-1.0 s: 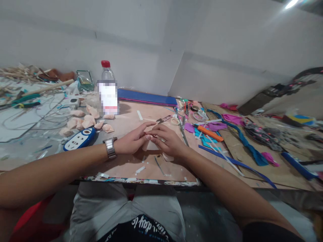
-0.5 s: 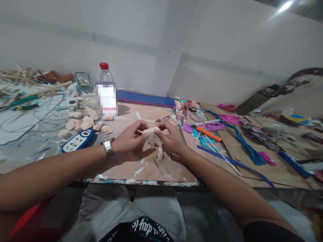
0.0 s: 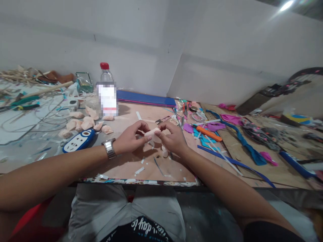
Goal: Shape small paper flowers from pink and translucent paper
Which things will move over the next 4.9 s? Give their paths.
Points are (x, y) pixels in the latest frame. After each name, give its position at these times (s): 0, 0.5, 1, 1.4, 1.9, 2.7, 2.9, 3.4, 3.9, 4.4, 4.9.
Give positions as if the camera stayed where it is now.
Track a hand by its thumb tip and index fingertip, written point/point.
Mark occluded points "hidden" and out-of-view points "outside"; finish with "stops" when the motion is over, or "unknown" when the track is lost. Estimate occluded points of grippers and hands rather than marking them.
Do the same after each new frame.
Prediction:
pale pink paper strip with rolled bud: (152, 134) (154, 138) (152, 139) (151, 137) (148, 134) (150, 135) (149, 136) (147, 131) (146, 127) stops
left hand: (153, 137)/(149, 132) (155, 140)/(157, 134) (154, 137)/(153, 137) (153, 134)/(152, 134) (151, 132)/(149, 133) (152, 134)/(154, 134) (153, 136)/(155, 134) (150, 130)/(151, 128) (146, 123)/(145, 123) stops
right hand: (154, 131)/(158, 132) (150, 138)/(157, 137) (156, 136)/(154, 139) (151, 139)/(153, 138) (151, 137)/(152, 137) (152, 136)/(154, 138) (152, 136)/(154, 138) (152, 137)/(152, 133) (153, 133)/(154, 129) (157, 129)/(156, 129) (158, 128)/(157, 129)

